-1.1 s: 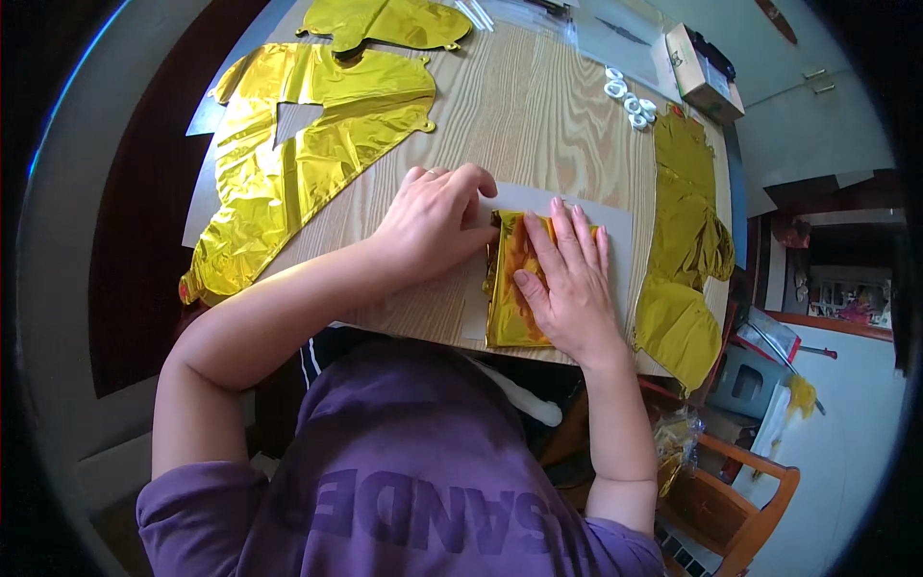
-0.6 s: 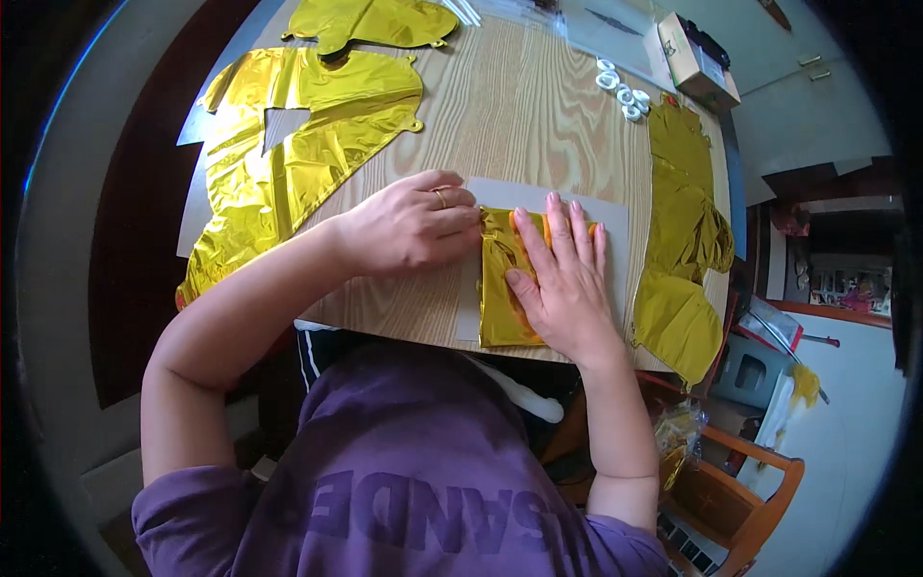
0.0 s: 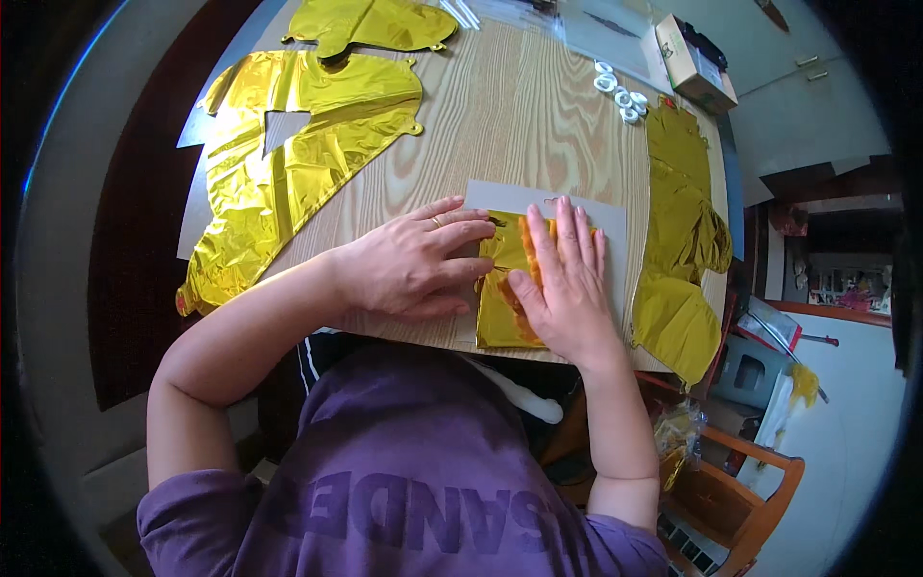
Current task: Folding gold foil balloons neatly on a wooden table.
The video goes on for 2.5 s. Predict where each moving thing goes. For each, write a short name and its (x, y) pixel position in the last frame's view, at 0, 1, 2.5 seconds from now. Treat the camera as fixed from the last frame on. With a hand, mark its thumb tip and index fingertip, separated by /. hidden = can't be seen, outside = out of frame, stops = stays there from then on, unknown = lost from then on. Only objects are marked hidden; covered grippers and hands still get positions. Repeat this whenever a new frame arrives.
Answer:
left hand: (460, 308)/(494, 265) (542, 302)/(509, 209) (520, 323)/(498, 222)
right hand: (512, 273)/(536, 206) (546, 258)/(574, 202) (619, 57)/(636, 63)

